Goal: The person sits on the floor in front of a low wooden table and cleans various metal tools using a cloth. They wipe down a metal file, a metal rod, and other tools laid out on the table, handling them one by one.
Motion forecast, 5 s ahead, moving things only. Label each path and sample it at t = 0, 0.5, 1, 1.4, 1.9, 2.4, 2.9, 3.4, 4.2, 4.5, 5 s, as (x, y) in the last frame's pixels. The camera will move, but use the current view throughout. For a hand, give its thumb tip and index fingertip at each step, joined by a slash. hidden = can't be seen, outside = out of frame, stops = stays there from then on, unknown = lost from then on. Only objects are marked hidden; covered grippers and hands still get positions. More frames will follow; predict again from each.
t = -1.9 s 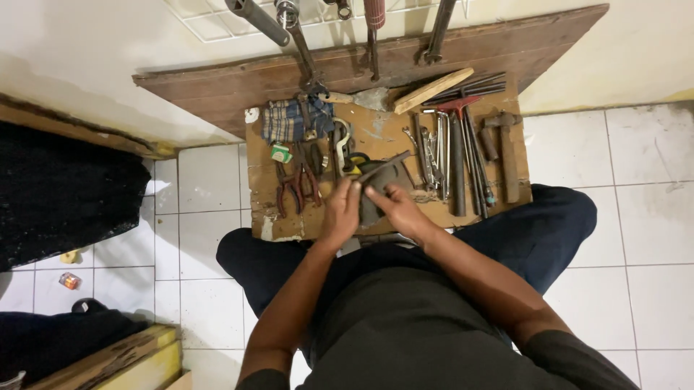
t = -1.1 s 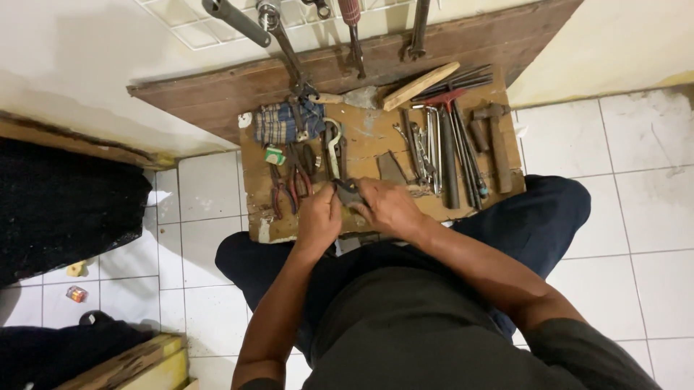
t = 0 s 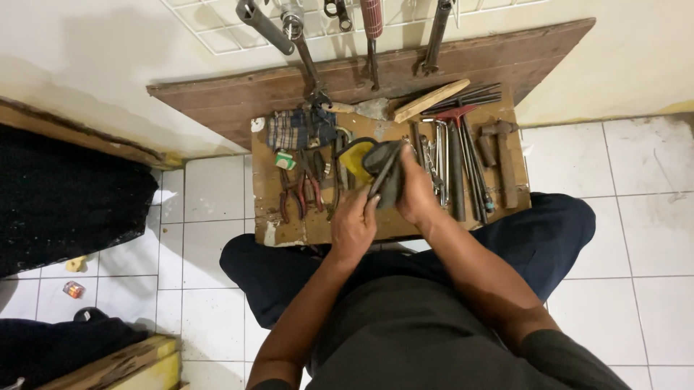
grey and yellow cloth: (376, 168) (385, 185) (402, 191) (380, 203) (393, 223) (380, 192) (406, 211) (393, 195) (369, 213) (370, 207) (388, 206)
dark metal rod with a bent end: (385, 171) (385, 176) (379, 187) (369, 207) (370, 204) (369, 192) (302, 144) (385, 158) (359, 181) (360, 176) (317, 154)
left hand: (372, 194)/(371, 180) (376, 195)/(374, 183) (375, 194)/(380, 198) (376, 209)/(367, 218) (358, 195)/(352, 200) (374, 187)/(365, 202) (309, 149)/(311, 151) (378, 203)/(381, 191) (353, 176)/(356, 178) (365, 186)/(368, 179) (320, 160)/(332, 173)
right hand: (400, 147)/(381, 159) (394, 170)/(387, 178) (407, 177)/(400, 181) (374, 221)/(377, 188) (387, 234)/(392, 219) (377, 210)/(378, 200) (407, 190)/(400, 206) (377, 175)/(373, 178) (368, 212)/(369, 206) (367, 212)/(372, 208) (387, 204)/(397, 214)

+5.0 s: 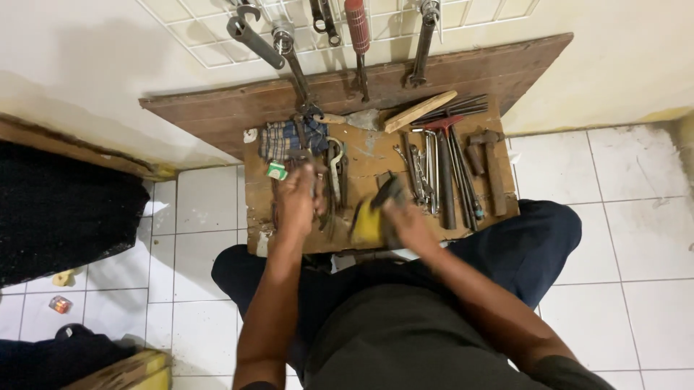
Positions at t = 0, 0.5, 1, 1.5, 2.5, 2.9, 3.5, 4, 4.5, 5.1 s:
grey and yellow cloth: (377, 212) (386, 176) (362, 194) (371, 186) (390, 160) (371, 202) (391, 183) (371, 191) (389, 178) (371, 222)
dark metal rod with a bent end: (307, 163) (371, 206) (370, 167) (363, 205) (349, 181) (355, 201) (343, 191) (358, 218) (367, 207) (357, 199)
left hand: (310, 168)/(322, 181) (371, 214)/(360, 218) (360, 209)/(355, 210) (360, 208)/(355, 227) (336, 191)/(340, 200) (345, 204)/(340, 201) (333, 197)/(343, 208) (353, 211)/(358, 224) (364, 206)/(367, 226) (363, 207)/(363, 181)
right hand: (375, 211)/(386, 221) (371, 176)/(374, 184) (348, 201)/(348, 182) (357, 181)/(375, 198) (376, 179)/(375, 160) (367, 211)/(378, 201) (407, 159)/(386, 160) (358, 191)/(362, 191) (378, 170)/(375, 166) (363, 229)/(366, 231)

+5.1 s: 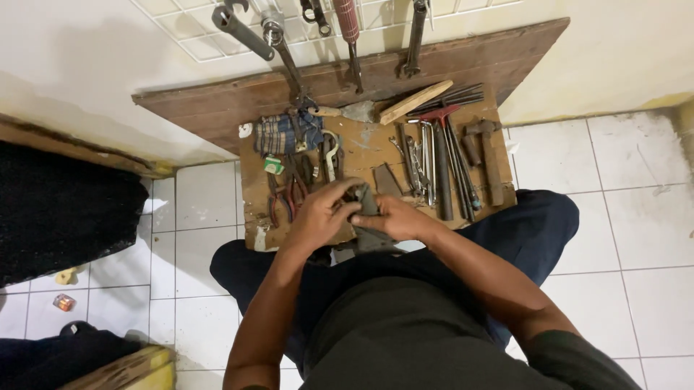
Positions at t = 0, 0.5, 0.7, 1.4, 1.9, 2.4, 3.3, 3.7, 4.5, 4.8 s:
grey and yellow cloth: (368, 218) (391, 185) (369, 199) (371, 197) (376, 181) (376, 209) (418, 157) (360, 243) (378, 222) (388, 220)
dark metal rod with a bent end: (352, 195) (296, 165) (363, 172) (354, 208) (369, 217) (368, 195) (372, 226) (343, 239) (317, 180) (317, 166)
left hand: (358, 203)/(358, 177) (283, 177)/(284, 182) (351, 202)/(349, 198) (365, 212)/(363, 206) (368, 225)/(365, 231) (363, 231)/(362, 227) (361, 248)/(352, 252) (345, 237)/(339, 248) (327, 184)/(321, 184) (323, 175)/(319, 177)
right hand: (360, 225)/(362, 227) (379, 183)/(383, 188) (341, 180)/(359, 189) (381, 167)/(364, 168) (369, 161)/(371, 171) (358, 197)/(363, 208) (408, 134)/(415, 139) (360, 252)/(353, 231) (358, 226)/(365, 223) (368, 223)/(377, 220)

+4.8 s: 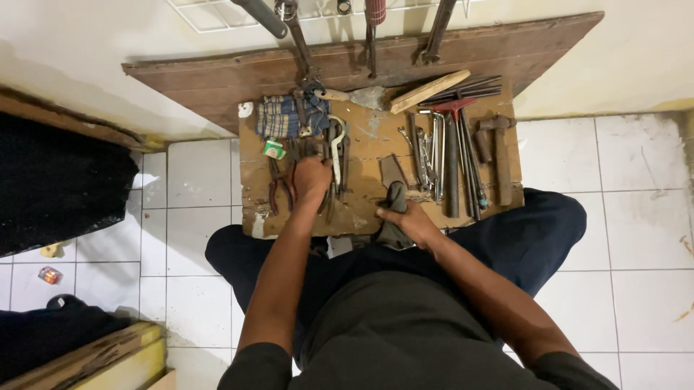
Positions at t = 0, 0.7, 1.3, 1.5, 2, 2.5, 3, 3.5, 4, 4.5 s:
grey and yellow cloth: (395, 213) (398, 212) (406, 210) (413, 215) (417, 213) (398, 190) (401, 136) (371, 157) (405, 144) (360, 188)
flat silver metal file: (345, 166) (345, 166) (345, 166) (345, 166) (347, 163) (366, 159) (383, 167) (364, 175) (342, 159) (299, 151)
left hand: (327, 161)/(323, 163) (345, 182)/(334, 177) (326, 177)/(311, 174) (337, 184)/(323, 187) (350, 194)/(342, 194) (354, 186)/(357, 197) (368, 201)/(372, 208) (356, 204)/(358, 206) (338, 187)/(345, 194) (294, 185)/(303, 186)
right hand: (374, 215)/(382, 212) (379, 212)/(387, 205) (390, 204)/(399, 203) (407, 188)/(421, 195) (412, 190)/(411, 196) (395, 168)/(392, 174) (391, 116)/(395, 139) (369, 143)/(364, 148) (390, 144)/(392, 130) (359, 200)/(350, 178)

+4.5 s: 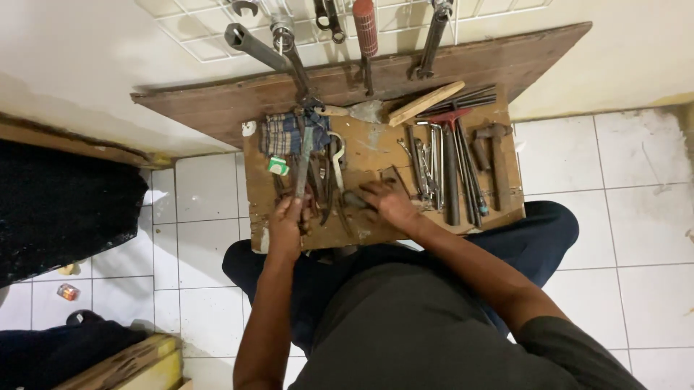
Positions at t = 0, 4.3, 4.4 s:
grey and yellow cloth: (364, 199) (375, 209) (375, 209)
flat silver metal file: (304, 167) (363, 183) (361, 176)
brown piece of sandpaper: (393, 180) (400, 157) (383, 169)
left hand: (300, 199)/(309, 199) (343, 214)/(350, 212) (343, 212)/(353, 210)
right hand: (364, 211)/(355, 189) (393, 162)/(394, 148) (397, 172)/(391, 162)

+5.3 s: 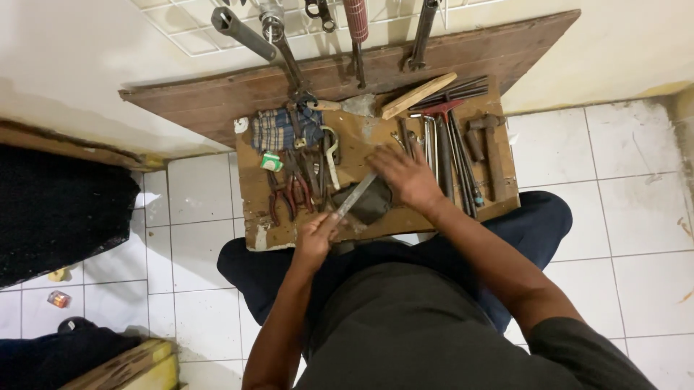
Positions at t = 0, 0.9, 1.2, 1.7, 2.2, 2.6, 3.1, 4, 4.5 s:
grey and yellow cloth: (368, 202) (368, 202) (360, 191) (373, 150) (358, 197) (367, 179) (400, 145) (377, 183) (377, 183)
flat silver metal file: (357, 194) (322, 175) (330, 168) (355, 184) (337, 167) (369, 158) (377, 183) (326, 169) (328, 173)
brown piece of sandpaper: (382, 160) (410, 173) (419, 177) stops
left hand: (337, 213)/(338, 229) (309, 204)/(317, 205) (317, 201)/(323, 200) (342, 208)/(346, 218) (326, 184)/(319, 179) (356, 208)/(353, 199) (364, 220)/(360, 219) (324, 207)/(317, 206) (325, 210)/(318, 208)
right hand: (384, 174)/(368, 159) (384, 187)/(380, 161) (366, 199)/(363, 185) (371, 143)/(379, 142) (351, 199)/(352, 192) (366, 169)/(366, 169) (400, 129)/(402, 132) (445, 159)/(443, 165) (439, 157)/(444, 159)

